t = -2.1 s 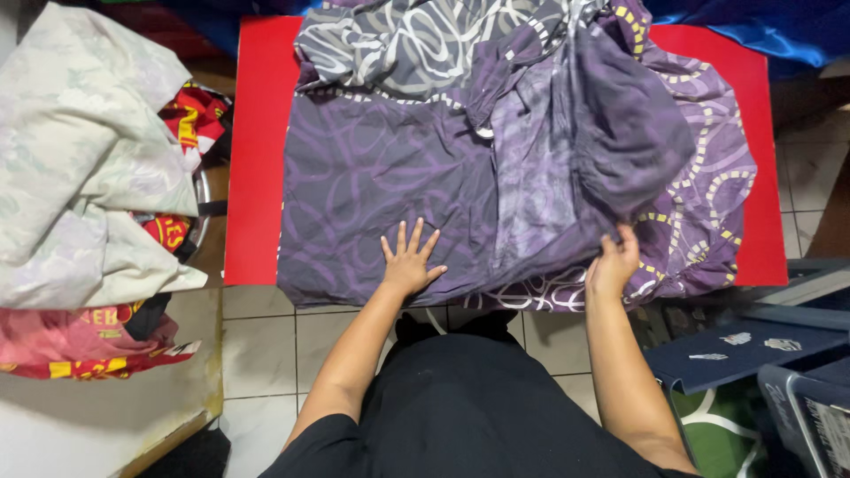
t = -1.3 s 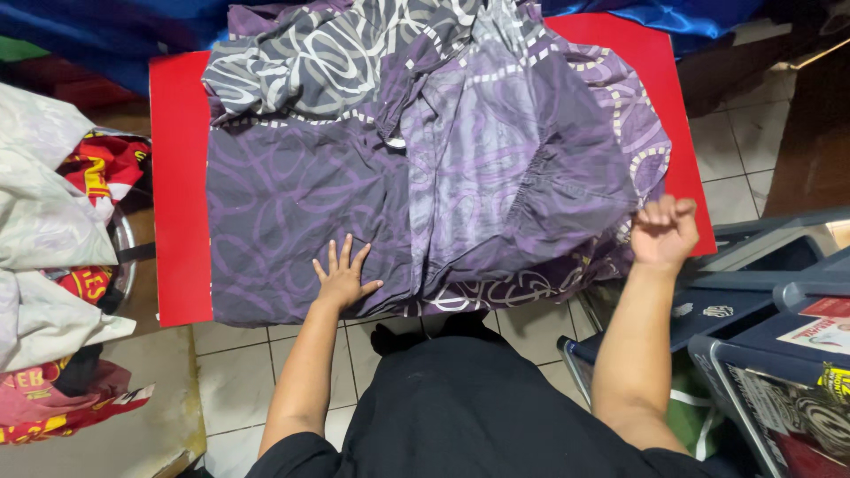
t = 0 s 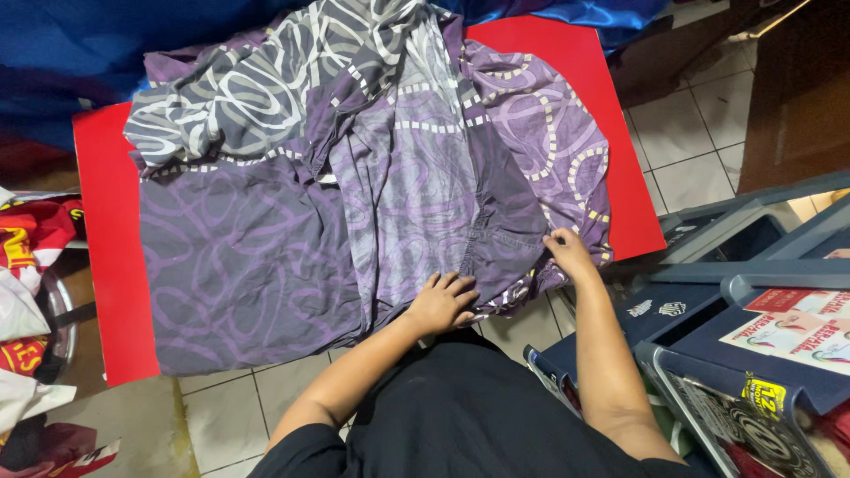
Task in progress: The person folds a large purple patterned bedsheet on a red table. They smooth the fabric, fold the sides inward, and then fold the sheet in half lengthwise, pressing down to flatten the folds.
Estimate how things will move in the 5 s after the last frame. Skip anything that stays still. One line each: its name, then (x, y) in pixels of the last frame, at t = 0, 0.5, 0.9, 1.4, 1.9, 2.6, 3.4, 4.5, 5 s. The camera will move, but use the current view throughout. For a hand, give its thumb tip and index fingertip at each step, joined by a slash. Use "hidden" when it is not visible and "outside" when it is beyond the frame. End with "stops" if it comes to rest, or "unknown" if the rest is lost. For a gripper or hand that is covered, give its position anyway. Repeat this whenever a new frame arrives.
purple patterned bedsheet: (365, 186) (367, 180) (344, 180) (359, 175) (347, 179) (356, 189) (350, 199) (348, 218) (351, 201)
left hand: (472, 317)/(478, 290) (463, 282)/(466, 257) (350, 227)/(327, 207) (333, 167)/(317, 152) (428, 210)/(446, 199) (420, 246)/(416, 218) (459, 322)/(463, 305) (344, 323)/(324, 306) (227, 345)/(198, 341)
right hand: (540, 236)/(546, 239) (533, 215)/(538, 193) (438, 231)/(432, 212) (434, 232)/(431, 207) (430, 150)/(437, 133) (498, 166)/(512, 159) (559, 203)/(555, 185) (453, 301)/(446, 277) (351, 339)/(340, 323)

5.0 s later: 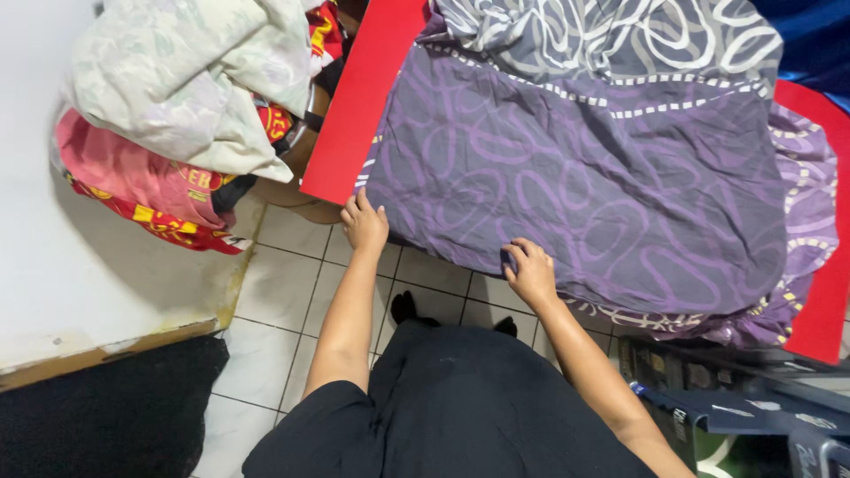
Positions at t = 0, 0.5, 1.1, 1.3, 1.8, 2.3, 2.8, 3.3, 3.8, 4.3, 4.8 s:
purple patterned bedsheet: (598, 149) (588, 135) (589, 135) (587, 137) (588, 147) (571, 137) (567, 130) (618, 176) (587, 169) (508, 135) (528, 150)
left hand: (384, 210)/(362, 191) (362, 188)/(356, 186) (361, 200)/(347, 193) (348, 192)/(337, 189) (353, 193)/(349, 161) (515, 208)/(503, 172) (537, 199)/(509, 169) (565, 193)/(560, 157) (552, 226)/(545, 189) (418, 161)/(420, 123) (468, 174)/(439, 144)
right hand: (506, 268)/(506, 248) (512, 242)/(512, 232) (553, 240)/(559, 223) (547, 252)/(555, 234) (553, 248)/(558, 235) (637, 158)/(644, 131) (644, 130)/(651, 109) (703, 221)/(725, 211) (639, 250)/(670, 262) (579, 179)/(584, 160) (630, 199)/(647, 179)

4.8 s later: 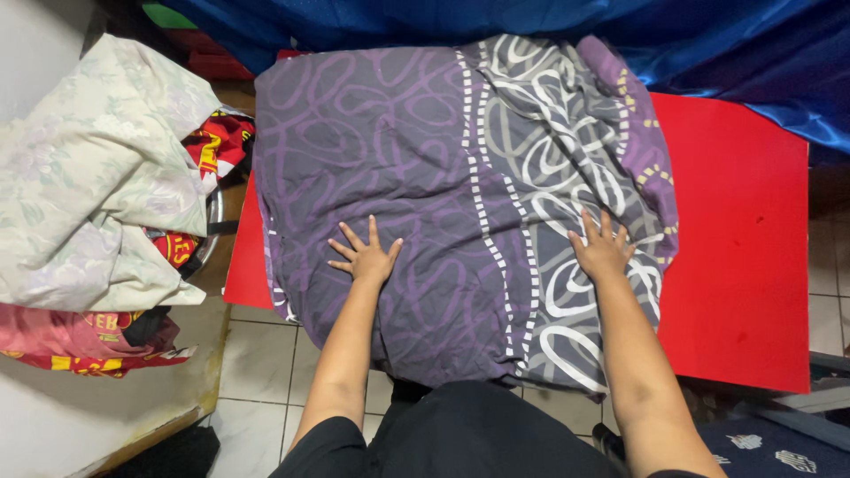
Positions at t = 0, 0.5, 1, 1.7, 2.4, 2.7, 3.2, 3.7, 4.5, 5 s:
purple patterned bedsheet: (458, 206) (490, 222) (488, 220) (509, 183) (514, 179) (503, 182) (494, 198) (496, 207) (492, 215) (495, 218)
left hand: (402, 242)/(370, 216) (408, 255)/(391, 217) (439, 241)/(418, 209) (467, 180)/(442, 154) (473, 191)/(458, 163) (449, 242)/(438, 211) (370, 276)/(358, 251) (341, 303)/(319, 298) (388, 297)/(366, 280) (366, 304)/(367, 294)
right hand: (569, 236)/(584, 212) (587, 286)/(601, 269) (561, 263)/(583, 240) (588, 193)/(608, 171) (594, 213)/(603, 190) (594, 270)/(605, 244) (495, 309)/(500, 278) (376, 353)/(366, 329) (454, 266)/(452, 259) (438, 292)/(459, 259)

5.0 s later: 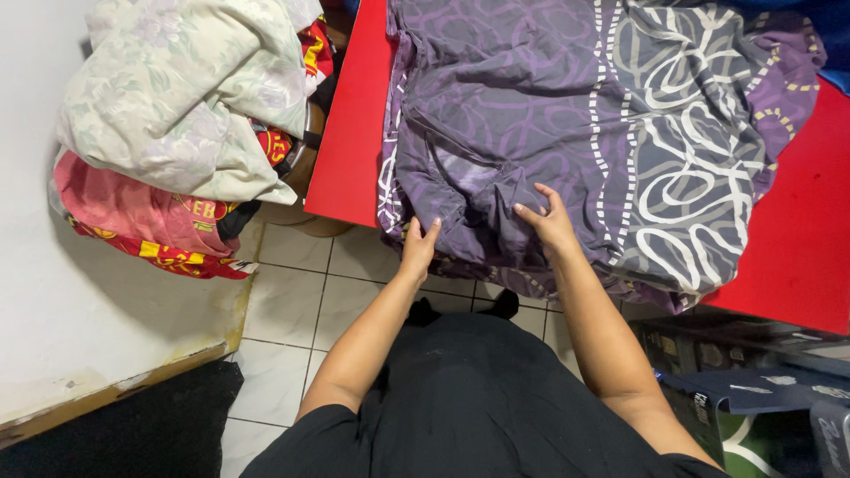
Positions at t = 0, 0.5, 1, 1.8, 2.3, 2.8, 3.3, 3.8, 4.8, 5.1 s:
purple patterned bedsheet: (584, 139) (570, 140) (572, 138) (577, 140) (573, 140) (583, 148) (575, 140) (581, 129) (563, 92) (554, 105)
left hand: (438, 220)/(436, 213) (434, 220)/(426, 206) (405, 212)/(389, 201) (436, 214)/(438, 197) (411, 237)/(391, 229) (362, 231)/(346, 219) (454, 149)/(428, 115) (445, 131)/(433, 104) (367, 174)/(348, 161) (377, 210)/(360, 204)
right hand: (516, 210)/(534, 184) (588, 147)/(567, 127) (505, 199)/(506, 179) (472, 203)/(462, 180) (514, 194)/(506, 176) (515, 212)/(509, 194) (517, 198)/(511, 180) (504, 172)/(502, 155) (497, 109)/(492, 89) (481, 157)/(470, 137)

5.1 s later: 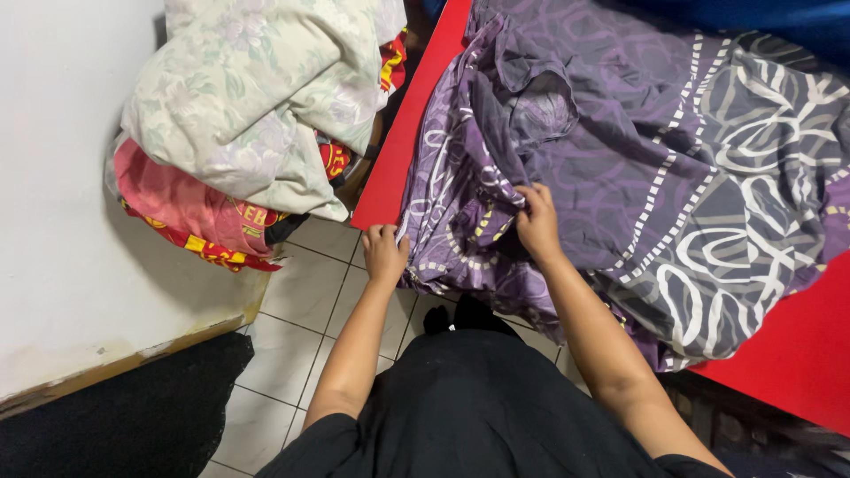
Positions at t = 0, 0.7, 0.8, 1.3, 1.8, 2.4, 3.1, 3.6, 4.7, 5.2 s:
purple patterned bedsheet: (618, 179) (599, 184) (597, 184) (593, 178) (593, 182) (599, 215) (594, 230) (626, 235) (604, 216) (603, 232)
left hand: (407, 238)/(391, 228) (352, 238)/(333, 223) (350, 232)/(335, 218) (413, 242)/(406, 206) (344, 178)/(362, 176) (416, 215)/(389, 173) (533, 276)/(545, 269) (603, 334)/(622, 312) (560, 299)/(567, 267) (572, 319)/(581, 273)
right hand: (527, 212)/(521, 189) (522, 219)/(517, 197) (520, 218)/(516, 196) (520, 206)/(516, 184) (438, 238)/(427, 198) (607, 319)/(604, 304) (688, 373)/(693, 363) (711, 351)/(741, 333) (634, 345)/(654, 334) (702, 423)/(744, 422)

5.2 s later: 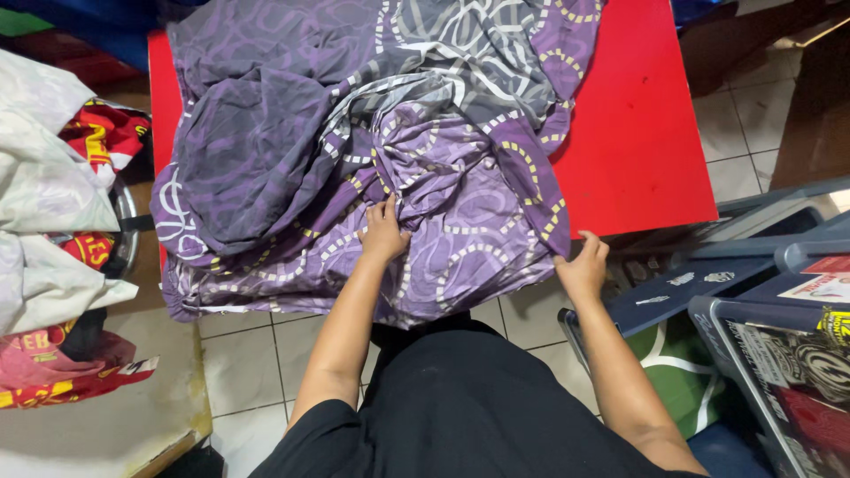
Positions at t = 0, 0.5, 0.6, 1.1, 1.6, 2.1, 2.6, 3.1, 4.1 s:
purple patterned bedsheet: (372, 149) (376, 140) (376, 140) (377, 151) (383, 153) (386, 131) (394, 133) (400, 134) (387, 149)
left hand: (411, 237)/(391, 194) (414, 237)/(394, 196) (414, 236)/(394, 195) (415, 237)/(393, 197) (468, 213)/(468, 204) (474, 207)/(481, 200) (500, 211)/(505, 178) (481, 211)/(489, 194) (467, 213)/(485, 176)
right hand: (559, 252)/(586, 229) (579, 208)/(587, 188) (615, 222)/(626, 204) (649, 261)/(639, 254) (584, 320)/(582, 311) (592, 212)/(591, 207) (595, 229)/(595, 236) (632, 235)/(636, 231) (524, 202)/(543, 174)

